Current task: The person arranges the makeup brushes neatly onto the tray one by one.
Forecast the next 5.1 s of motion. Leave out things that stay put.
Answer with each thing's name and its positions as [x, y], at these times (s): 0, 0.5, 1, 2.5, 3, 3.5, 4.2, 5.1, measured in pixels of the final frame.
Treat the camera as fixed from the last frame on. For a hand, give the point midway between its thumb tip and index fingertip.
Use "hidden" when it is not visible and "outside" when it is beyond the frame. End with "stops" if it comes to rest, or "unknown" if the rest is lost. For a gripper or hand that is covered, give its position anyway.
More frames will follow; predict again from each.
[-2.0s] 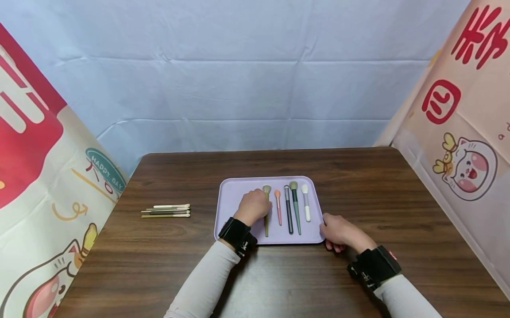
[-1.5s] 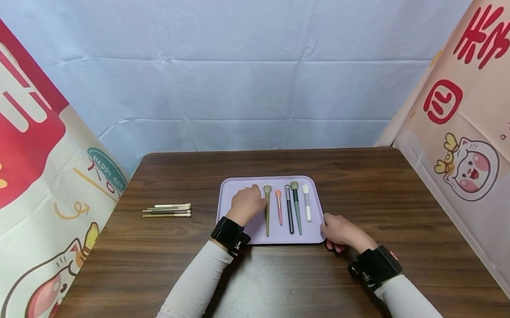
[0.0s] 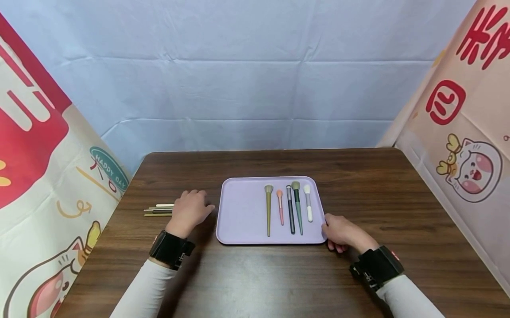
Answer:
slim olive-green makeup brush: [166, 215] [166, 215] [166, 215] [170, 213] [169, 215] [169, 216] [175, 212] [192, 206]
left hand: [215, 202] [197, 206] [181, 212] [177, 215] [175, 216] [177, 219] [182, 216] [200, 209]

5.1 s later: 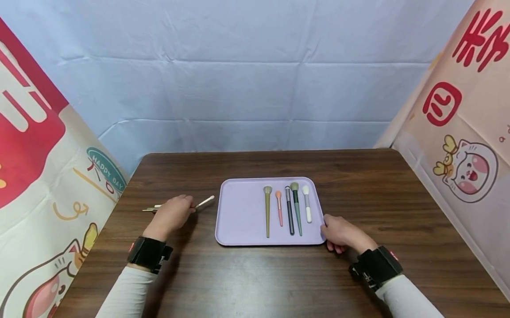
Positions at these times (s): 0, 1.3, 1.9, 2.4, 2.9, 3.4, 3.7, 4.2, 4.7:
slim olive-green makeup brush: [195, 208] [230, 198] [240, 206] [247, 207] [253, 208] [254, 210] [256, 210] stops
left hand: [199, 210] [234, 203] [245, 203] [252, 205] [257, 206] [258, 207] [260, 208] stops

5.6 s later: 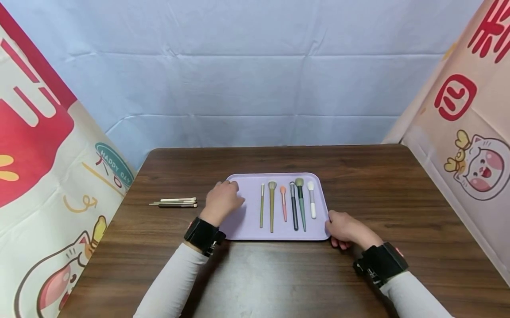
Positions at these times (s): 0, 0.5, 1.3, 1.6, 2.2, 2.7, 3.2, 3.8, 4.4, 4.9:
short black makeup brush: [178, 206] [178, 206] [178, 206] [178, 206] [177, 206] [178, 210] [181, 209] [188, 207] [203, 200] [213, 198]
left hand: [245, 197] [214, 200] [187, 209] [185, 210] [183, 208] [184, 211] [188, 212] [196, 207] [210, 202] [223, 199]

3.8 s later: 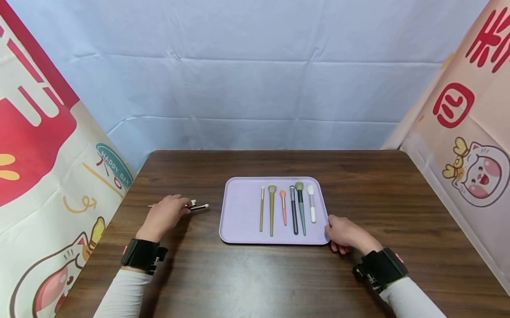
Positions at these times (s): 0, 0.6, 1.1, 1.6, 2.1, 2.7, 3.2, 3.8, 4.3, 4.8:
short black makeup brush: [191, 208] [205, 202] [216, 200] [225, 198] [237, 204] [247, 205] [251, 205] stops
left hand: [196, 209] [211, 204] [223, 202] [232, 201] [244, 203] [256, 207] stops

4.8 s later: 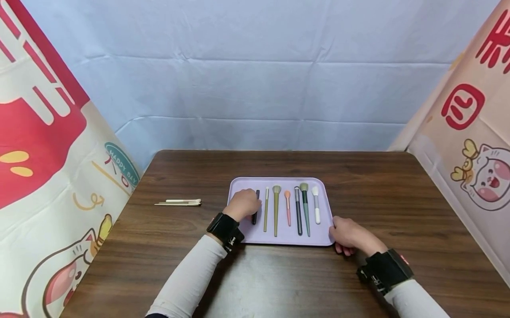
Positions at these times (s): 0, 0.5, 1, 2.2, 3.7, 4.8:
left hand: [263, 206] [245, 197] [215, 198] [187, 209] [188, 209] [191, 207]

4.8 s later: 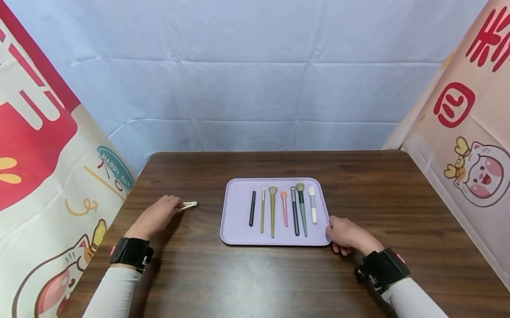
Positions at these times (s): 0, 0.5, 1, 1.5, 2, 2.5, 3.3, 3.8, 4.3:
thin white makeup brush: [181, 209] [188, 204] [194, 206] [200, 211] [212, 210] [224, 208] [236, 209] [240, 209] [241, 210]
left hand: [187, 210] [194, 206] [202, 205] [213, 202] [224, 200] [234, 199] [245, 202] [248, 204] [250, 204]

